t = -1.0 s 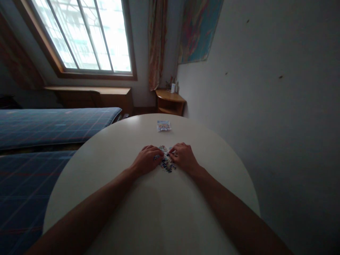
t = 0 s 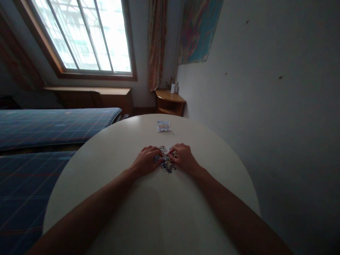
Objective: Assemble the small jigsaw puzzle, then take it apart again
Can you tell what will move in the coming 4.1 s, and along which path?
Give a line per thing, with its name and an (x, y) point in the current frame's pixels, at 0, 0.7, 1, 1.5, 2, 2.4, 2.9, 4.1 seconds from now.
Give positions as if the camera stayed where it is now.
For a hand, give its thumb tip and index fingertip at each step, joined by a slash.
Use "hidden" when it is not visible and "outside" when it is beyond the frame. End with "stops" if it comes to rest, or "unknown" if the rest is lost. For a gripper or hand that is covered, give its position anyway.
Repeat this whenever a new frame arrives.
left hand: (162, 160)/(163, 157) (149, 150)/(152, 147) (149, 150)/(152, 148) (149, 149)/(153, 147) (158, 156)/(156, 145) (158, 157)/(158, 147) (154, 152)/(155, 152) (155, 153)/(157, 150)
right hand: (168, 155)/(169, 155) (166, 155)/(164, 151) (168, 155)/(165, 150) (162, 166)/(160, 151) (166, 165)/(165, 149) (168, 164)/(167, 149) (171, 161)/(173, 146) (166, 166)/(164, 153)

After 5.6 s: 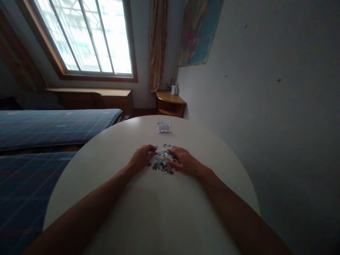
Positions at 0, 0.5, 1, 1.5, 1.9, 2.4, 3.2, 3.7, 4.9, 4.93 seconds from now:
pile of small jigsaw pieces: (163, 159) (163, 160) (164, 159) (163, 158) (163, 157) (165, 156) (167, 156) (165, 155) (164, 143) (164, 143)
left hand: (155, 152)/(156, 150) (153, 152)/(155, 152) (159, 161)/(161, 149) (160, 158)/(160, 147) (160, 157)/(159, 146) (160, 157)/(161, 146) (164, 161)/(162, 149) (162, 155)/(160, 145) (161, 142)/(161, 136) (161, 142)/(161, 136)
right hand: (168, 163)/(167, 150) (169, 165)/(166, 158) (167, 173)/(169, 150) (157, 169)/(164, 149) (159, 165)/(165, 147) (164, 162)/(178, 146) (172, 163)/(179, 147) (157, 169)/(162, 148) (168, 143)/(169, 138) (169, 144)/(169, 138)

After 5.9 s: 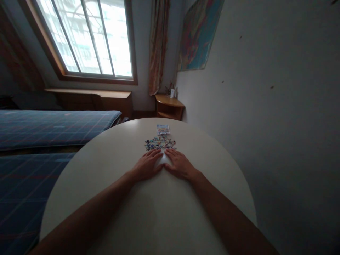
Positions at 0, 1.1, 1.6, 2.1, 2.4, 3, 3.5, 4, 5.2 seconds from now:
single dark jigsaw piece: hidden hidden hidden hidden hidden (150, 153) (162, 160) (163, 162) (158, 160)
left hand: (163, 165)/(164, 155) (160, 171)/(164, 157) (160, 170)/(164, 158) (160, 159)/(162, 158) (148, 151)/(150, 149) (148, 153)/(148, 156) (159, 161)/(161, 162) (161, 164)/(163, 166) (144, 149)/(146, 144)
right hand: (164, 164)/(164, 152) (166, 170)/(164, 156) (165, 169)/(164, 157) (165, 158)/(164, 156) (171, 159)/(168, 157) (173, 158)/(171, 158) (169, 163)/(166, 161) (166, 163)/(163, 162) (175, 155)/(174, 149)

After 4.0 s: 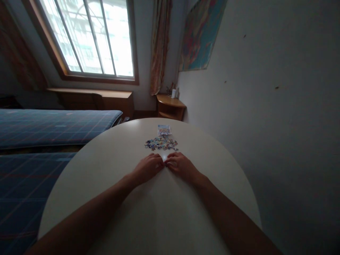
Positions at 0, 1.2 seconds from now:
left hand: (162, 166)/(164, 167) (145, 150)/(147, 145)
right hand: (167, 165)/(164, 163) (177, 156)/(175, 150)

